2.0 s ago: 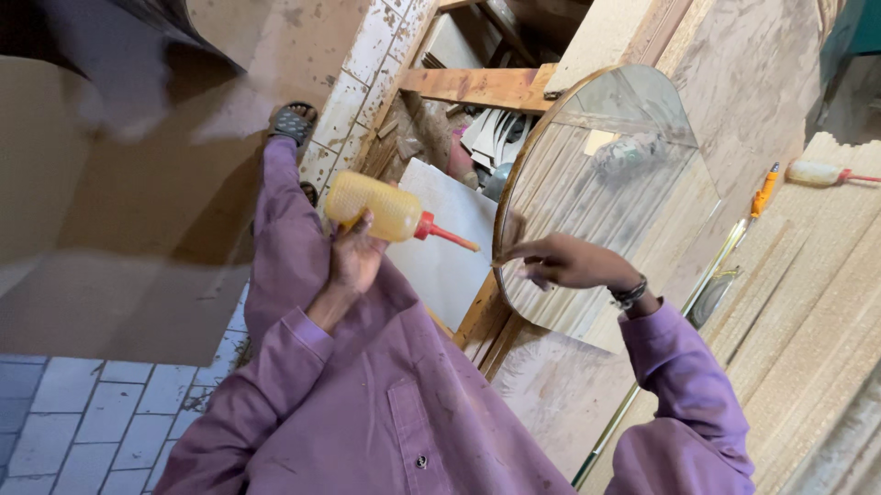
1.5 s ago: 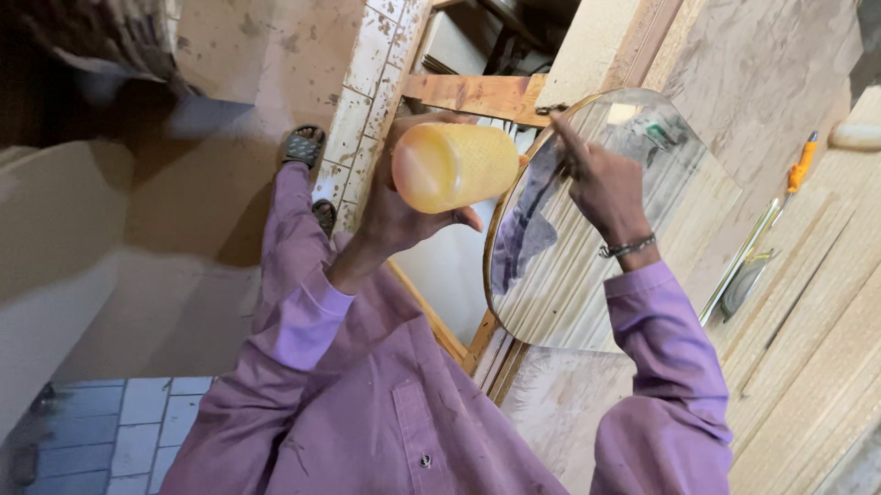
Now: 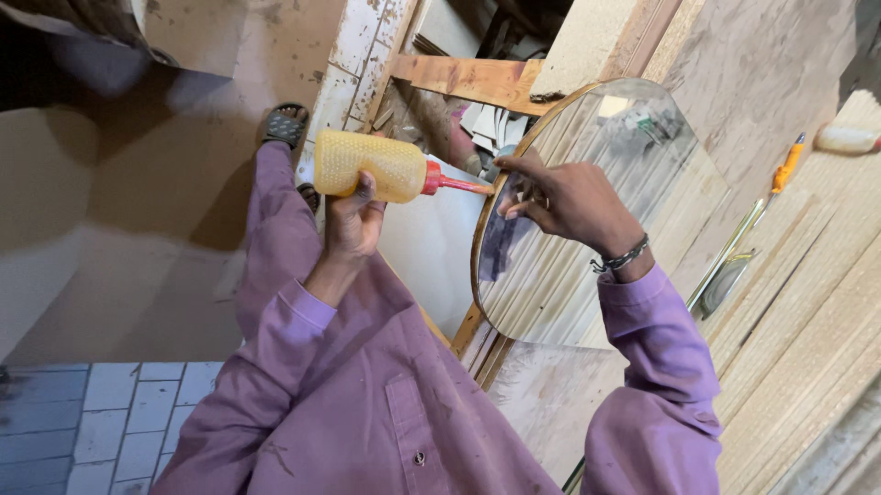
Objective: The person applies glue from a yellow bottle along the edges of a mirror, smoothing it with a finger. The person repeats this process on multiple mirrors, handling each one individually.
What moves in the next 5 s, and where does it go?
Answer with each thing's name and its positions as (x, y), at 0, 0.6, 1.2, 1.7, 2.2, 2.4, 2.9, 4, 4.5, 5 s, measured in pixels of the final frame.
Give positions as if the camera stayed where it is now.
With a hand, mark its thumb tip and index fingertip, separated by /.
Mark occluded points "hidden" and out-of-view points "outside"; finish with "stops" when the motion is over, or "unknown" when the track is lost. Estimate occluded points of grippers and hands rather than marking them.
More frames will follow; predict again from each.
yellow glue bottle with red nozzle: (374, 168) (368, 211) (379, 216) (388, 145) (378, 167) (356, 161) (323, 148) (285, 130) (311, 120) (479, 258)
left hand: (367, 177)/(376, 141) (360, 216)/(374, 192) (369, 215)/(383, 198) (370, 143)/(386, 130) (363, 155)/(378, 150) (340, 150)/(355, 145) (303, 135)/(323, 131) (250, 117)/(280, 114) (275, 106)/(307, 104) (446, 217)/(477, 232)
right hand: (506, 214)/(500, 160) (525, 234)/(481, 204) (528, 253)/(477, 239) (550, 158)/(525, 103) (542, 142)/(520, 99) (524, 177)/(492, 150) (552, 115)/(518, 91) (510, 110)/(536, 25) (518, 159)/(510, 111) (479, 305)/(541, 265)

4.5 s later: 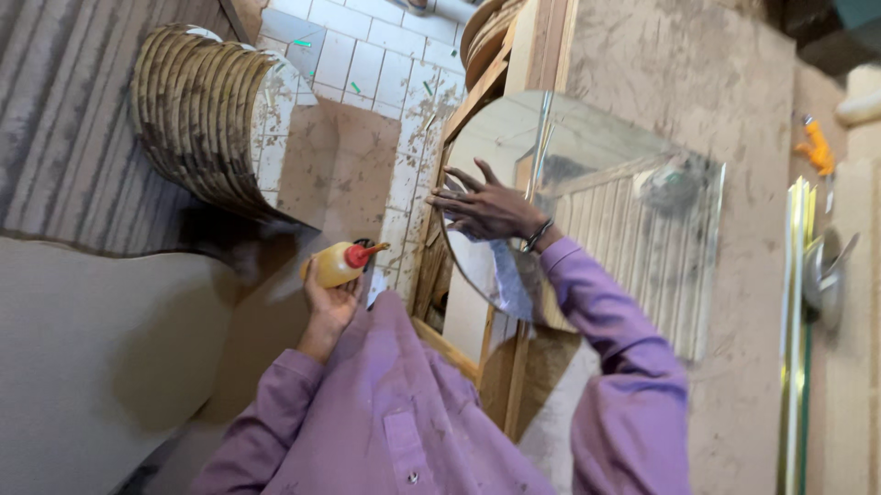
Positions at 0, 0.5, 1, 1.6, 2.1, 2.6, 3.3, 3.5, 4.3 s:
yellow glue bottle with red nozzle: (336, 264) (443, 306) (617, 493) outside outside outside outside outside (492, 171)
arch-shaped mirror: (585, 220) (585, 220) (581, 248) (475, 258) (565, 260) (563, 246) (578, 316) (578, 336) (601, 249)
left hand: (309, 257)/(335, 257) (413, 284)/(453, 297) (477, 304)/(481, 304) (362, 217)/(343, 195) (502, 183)/(480, 143) (507, 298)/(494, 294) (501, 319)/(492, 312) (500, 345)/(495, 336) (497, 206)/(493, 142)
right hand: (449, 228)/(425, 199) (447, 341)/(477, 287) (611, 481)/outside outside outside outside outside outside (526, 231)/(535, 218)

